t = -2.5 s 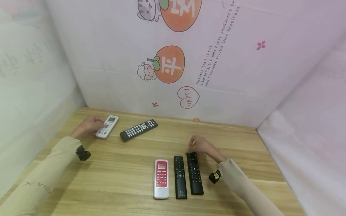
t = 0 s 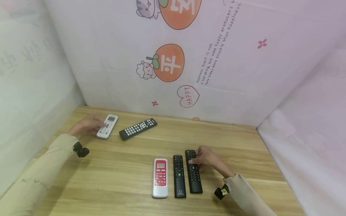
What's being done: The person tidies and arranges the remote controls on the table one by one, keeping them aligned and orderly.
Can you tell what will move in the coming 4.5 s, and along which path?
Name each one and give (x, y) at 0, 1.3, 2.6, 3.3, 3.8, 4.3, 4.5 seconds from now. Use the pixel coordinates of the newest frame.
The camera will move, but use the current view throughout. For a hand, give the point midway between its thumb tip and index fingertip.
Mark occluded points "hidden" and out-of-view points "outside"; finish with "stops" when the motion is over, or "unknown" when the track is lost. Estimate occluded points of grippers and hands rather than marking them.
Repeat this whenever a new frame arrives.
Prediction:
white remote with gray display: (108, 127) (112, 126) (134, 155) (134, 165) (134, 167) stops
left hand: (107, 125) (112, 123) (135, 152) (135, 159) (137, 157) stops

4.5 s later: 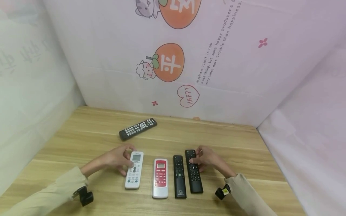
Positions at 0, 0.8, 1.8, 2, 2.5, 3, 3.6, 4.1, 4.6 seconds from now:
dark remote with white buttons: (138, 128) (138, 128) (139, 129) (139, 129) (138, 129) (138, 131) (137, 132) (134, 135) (130, 139)
left hand: (137, 159) (136, 138) (134, 126) (135, 126) (137, 129) (136, 134) (136, 133) (133, 136) (129, 138)

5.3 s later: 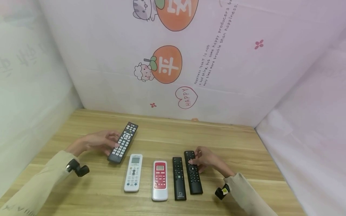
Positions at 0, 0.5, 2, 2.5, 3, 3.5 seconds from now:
dark remote with white buttons: (123, 142) (117, 154) (112, 168) (111, 170) stops
left hand: (122, 142) (118, 150) (111, 167) (109, 169) stops

